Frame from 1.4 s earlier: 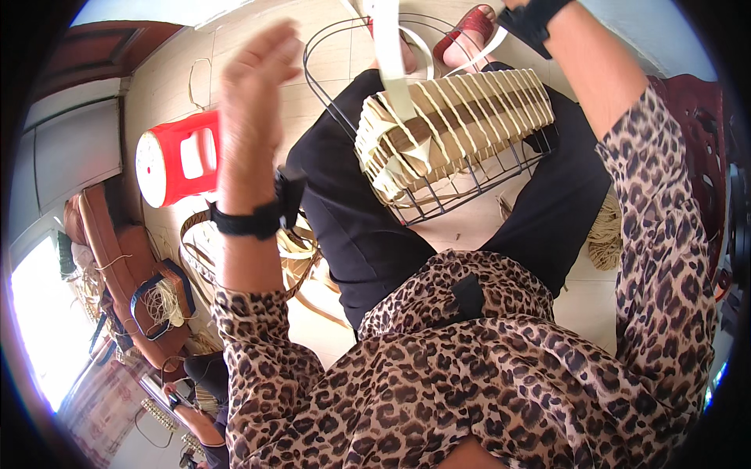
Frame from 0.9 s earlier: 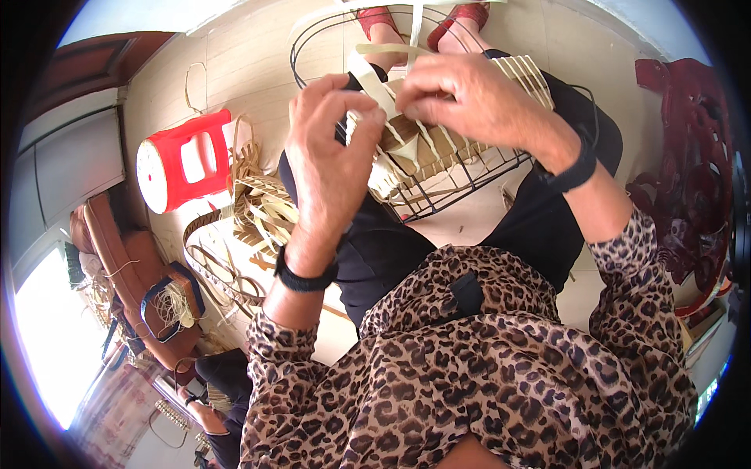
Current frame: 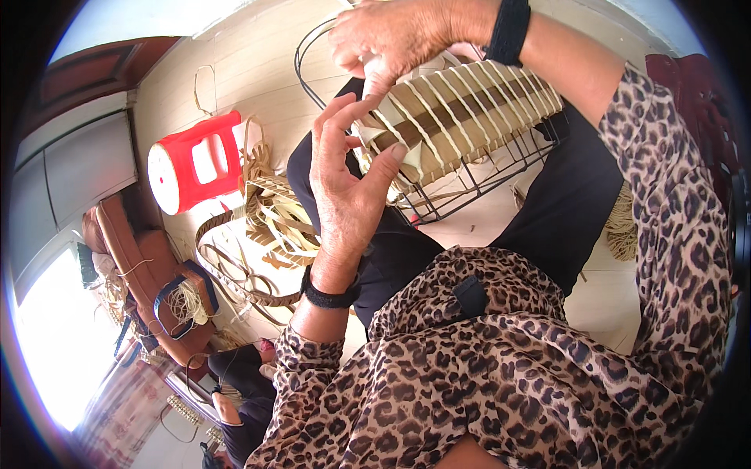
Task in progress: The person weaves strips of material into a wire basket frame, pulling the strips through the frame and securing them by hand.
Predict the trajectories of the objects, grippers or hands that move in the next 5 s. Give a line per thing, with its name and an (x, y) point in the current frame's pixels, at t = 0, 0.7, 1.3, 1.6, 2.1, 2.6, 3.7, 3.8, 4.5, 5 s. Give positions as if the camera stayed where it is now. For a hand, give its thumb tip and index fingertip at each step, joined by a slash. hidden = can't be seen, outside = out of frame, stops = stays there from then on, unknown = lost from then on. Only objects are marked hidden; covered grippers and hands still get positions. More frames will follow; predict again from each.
long cream weaving strip: (387, 103) (400, 105) (402, 97) (404, 86) (407, 65) (410, 45) (418, 72) (417, 62) (415, 72) (412, 68)
left hand: (407, 141)/(377, 96) (423, 170)/(411, 131) (413, 146)/(385, 109) (392, 84)/(384, 69) (395, 62)/(406, 73) (401, 56)/(397, 60) (392, 45)/(404, 43) (398, 45)/(407, 43) (400, 54)/(407, 52) (398, 50)/(412, 40)
right hand: (356, 116)/(375, 90) (399, 113)/(405, 105) (396, 94)/(420, 87) (394, 85)/(422, 78) (443, 45)/(445, 47) (421, 39)/(448, 59) (451, 71)/(453, 86) (450, 61)/(453, 67) (431, 65)/(426, 75) (426, 64)/(425, 68)

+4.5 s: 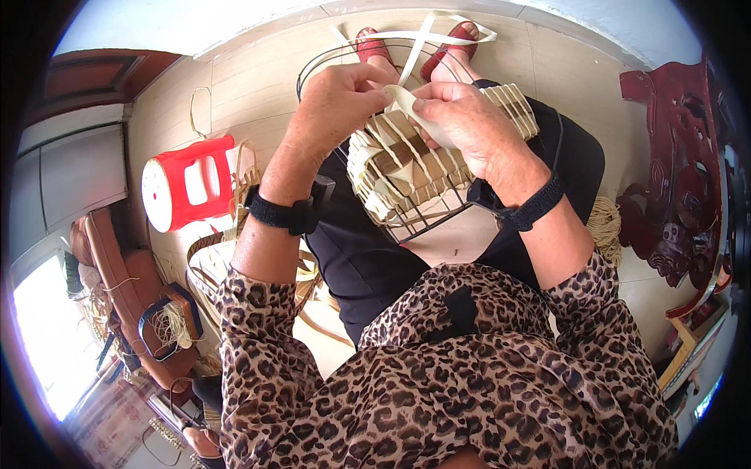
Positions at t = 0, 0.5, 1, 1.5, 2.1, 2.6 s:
long cream weaving strip: (404, 100) (401, 96) (402, 84) (399, 85) (395, 76) (406, 75)
left hand: (391, 82)/(396, 80) (389, 78)/(401, 69) (391, 93)/(382, 98) (398, 88)/(398, 95) (397, 73)/(404, 89) (404, 83)/(399, 85)
right hand: (419, 93)/(413, 102) (415, 92)/(412, 96) (426, 66)/(416, 63) (421, 88)/(433, 96) (412, 50)/(416, 67) (433, 67)/(438, 69)

